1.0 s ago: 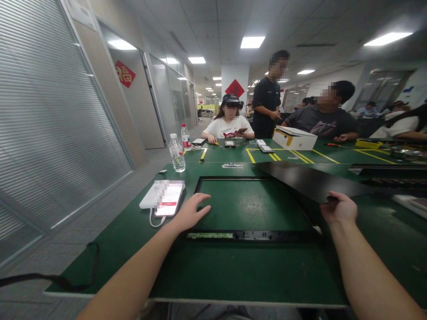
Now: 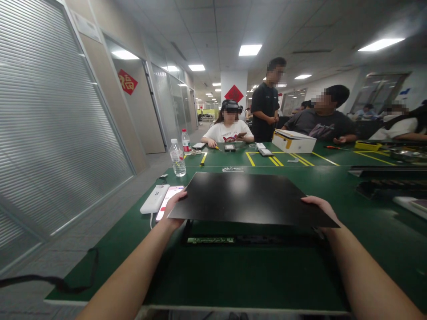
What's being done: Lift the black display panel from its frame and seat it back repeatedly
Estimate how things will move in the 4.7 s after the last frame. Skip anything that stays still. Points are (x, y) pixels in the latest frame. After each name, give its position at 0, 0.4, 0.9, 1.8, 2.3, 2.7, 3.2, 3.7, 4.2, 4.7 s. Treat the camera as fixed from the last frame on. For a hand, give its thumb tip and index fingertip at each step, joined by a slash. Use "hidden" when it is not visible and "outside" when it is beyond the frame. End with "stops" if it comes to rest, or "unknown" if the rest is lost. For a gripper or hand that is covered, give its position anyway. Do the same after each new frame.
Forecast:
black display panel: (246, 196) (232, 199) (235, 199) (240, 201) stops
left hand: (188, 193)/(193, 185) (184, 191)/(188, 177) (189, 193)/(192, 182) (196, 195)/(195, 187) (197, 194)/(197, 185) (198, 195)/(199, 185) (199, 196)/(200, 186) (200, 197)/(200, 187) stops
right hand: (301, 201)/(298, 198) (290, 207)/(286, 201) (296, 201)/(294, 196) (302, 201)/(300, 198) (302, 200)/(301, 199) (302, 199)/(301, 199) (303, 200)/(302, 200) stops

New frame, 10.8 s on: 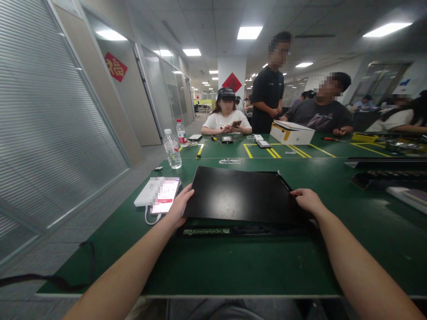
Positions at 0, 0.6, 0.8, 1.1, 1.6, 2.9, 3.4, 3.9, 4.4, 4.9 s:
left hand: (197, 191)/(197, 182) (196, 191)/(198, 184) (196, 194)/(196, 186) (197, 197)/(197, 192) (196, 199)/(196, 195) (198, 227)/(209, 207) stops

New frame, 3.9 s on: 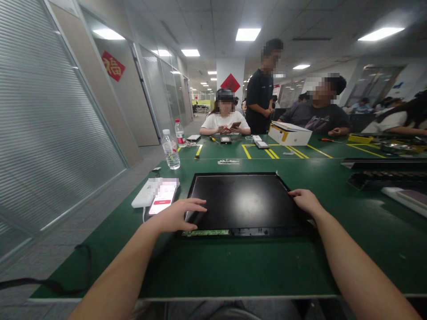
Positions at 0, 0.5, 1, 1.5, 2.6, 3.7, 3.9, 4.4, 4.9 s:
left hand: (194, 228)/(207, 212) (194, 228)/(206, 210) (194, 228)/(207, 211) (194, 228)/(206, 212) (195, 209)/(198, 200) (184, 207)/(200, 203) (185, 205)/(198, 200) (187, 203)/(190, 198) (186, 202)/(190, 198)

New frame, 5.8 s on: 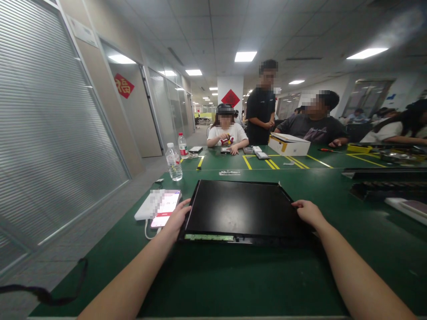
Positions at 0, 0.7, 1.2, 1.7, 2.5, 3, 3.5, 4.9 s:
black display panel: (242, 207) (241, 209) (242, 209) (241, 206) (248, 197) (263, 194) (304, 183) (316, 190)
left hand: (193, 207)/(190, 198) (200, 210)/(198, 205) (200, 209)/(198, 204) (201, 205)/(200, 196) (195, 201)/(194, 193) (199, 207)/(201, 201) (203, 223)/(206, 212) (203, 221)/(205, 213)
right hand: (300, 211)/(291, 206) (300, 212)/(290, 206) (299, 212)/(290, 206) (295, 207)/(290, 205) (299, 195)/(294, 191) (315, 197)/(315, 195) (326, 193)/(337, 197) (326, 205)/(333, 205)

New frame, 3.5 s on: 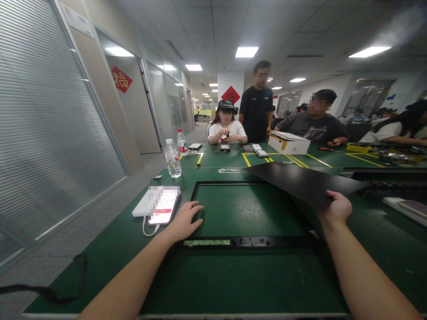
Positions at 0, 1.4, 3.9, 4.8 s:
black display panel: (304, 181) (315, 188) (252, 195) (232, 199)
left hand: (202, 221)/(205, 210) (202, 218)/(204, 210) (195, 201)/(198, 193) (187, 197)/(188, 190)
right hand: (325, 192)/(335, 195) (324, 203)/(332, 204) (303, 195)/(300, 192) (293, 198)/(290, 196)

